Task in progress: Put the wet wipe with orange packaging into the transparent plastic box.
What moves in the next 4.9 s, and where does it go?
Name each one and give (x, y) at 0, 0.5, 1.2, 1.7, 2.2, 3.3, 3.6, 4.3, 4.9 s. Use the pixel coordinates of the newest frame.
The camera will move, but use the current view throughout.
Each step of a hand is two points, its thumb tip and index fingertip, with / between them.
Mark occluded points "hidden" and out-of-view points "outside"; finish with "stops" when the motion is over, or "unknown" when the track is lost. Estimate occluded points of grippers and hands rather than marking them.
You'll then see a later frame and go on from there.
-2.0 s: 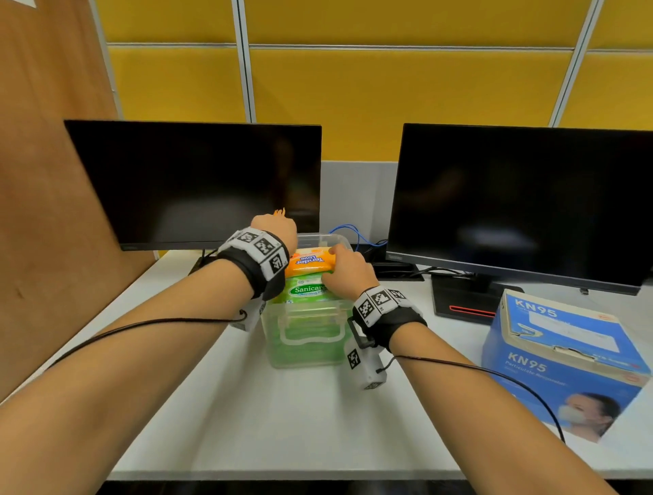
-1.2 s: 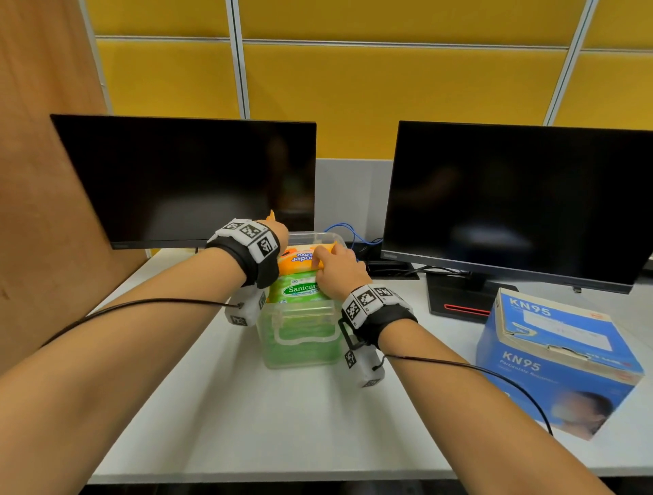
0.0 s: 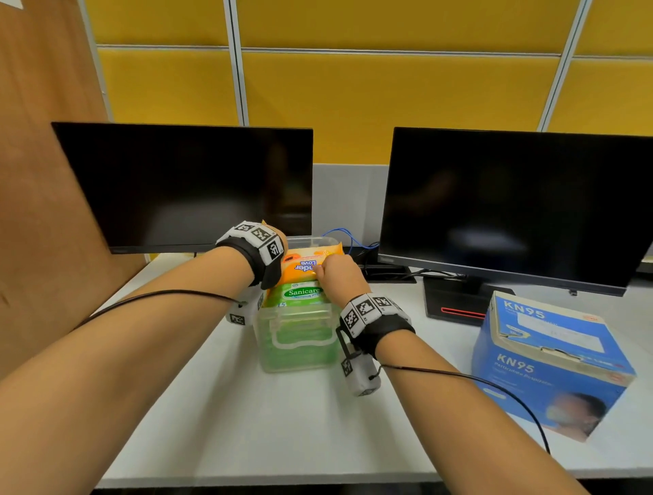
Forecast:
bunch of orange Tender Love wipe packs: (267, 265) (265, 264) (290, 224) (328, 246) (322, 250) (307, 231) (327, 234) (304, 231) (317, 273)
single orange Tender Love wipe pack: (307, 264) (301, 267) (314, 290) (314, 290) (314, 290) (314, 290) (319, 293) (321, 309) (321, 309)
transparent plastic box: (300, 317) (300, 317) (298, 338) (300, 342) (300, 342) (305, 337) (309, 330) (318, 338) (318, 338)
left hand: (260, 279)/(265, 267) (261, 278)/(263, 268) (293, 210)/(289, 181) (318, 247)/(345, 216) (297, 255)/(290, 232) (247, 308)/(247, 296) (259, 277)/(274, 257) (287, 229)/(283, 220) (295, 285)/(302, 265)
right hand: (317, 262)/(327, 281) (318, 264)/(325, 276) (347, 290)/(351, 284) (341, 243)/(354, 214) (345, 246)/(348, 232) (325, 221)/(322, 215) (341, 216)/(328, 213) (321, 248)/(320, 257) (347, 277)/(332, 249)

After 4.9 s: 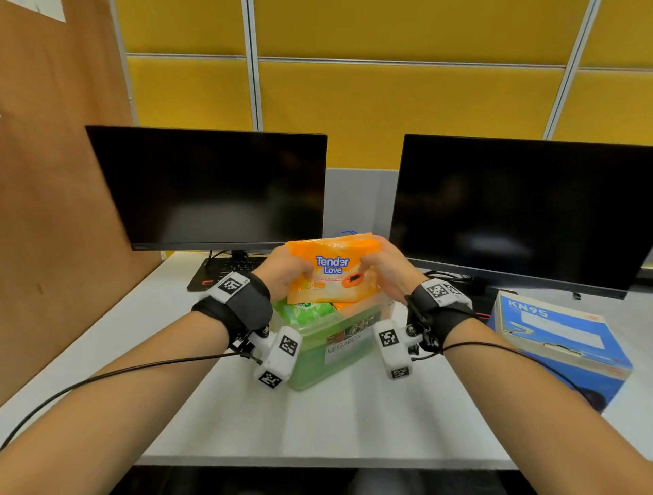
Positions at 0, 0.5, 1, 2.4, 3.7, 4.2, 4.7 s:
bunch of orange Tender Love wipe packs: (332, 269) (328, 255) (304, 240) (299, 273) (308, 272) hidden hidden
single orange Tender Love wipe pack: (352, 305) (352, 305) (352, 305) (352, 305) (334, 287) (359, 290) (364, 289)
transparent plastic box: (332, 335) (332, 335) (332, 335) (332, 335) (327, 321) (351, 327) (362, 330)
blue KN95 mask box: (559, 344) (559, 344) (559, 344) (559, 344) (559, 344) (559, 344) (535, 359)
left hand: (310, 280)/(317, 262) (304, 259)/(303, 256) (277, 237)/(281, 240) (287, 273)/(302, 270) (283, 279)/(298, 255) (319, 306)/(309, 277) (317, 292)/(303, 281)
right hand: (360, 274)/(346, 247) (346, 256)/(341, 245) (318, 242)/(328, 233) (312, 261)/(329, 269) (353, 271)/(367, 279) (469, 283)/(472, 281) (532, 322)/(556, 304)

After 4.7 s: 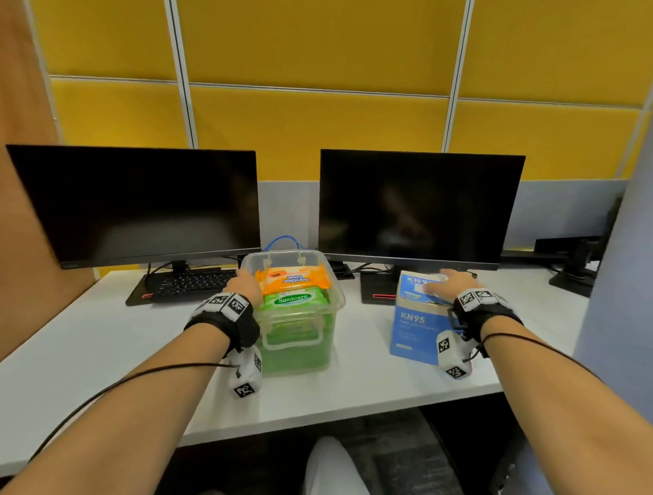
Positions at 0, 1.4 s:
blue KN95 mask box: (425, 315) (318, 299)
left hand: (252, 284)/(240, 278) (206, 274)/(208, 284)
right hand: (424, 289)/(442, 274) (318, 276)/(329, 277)

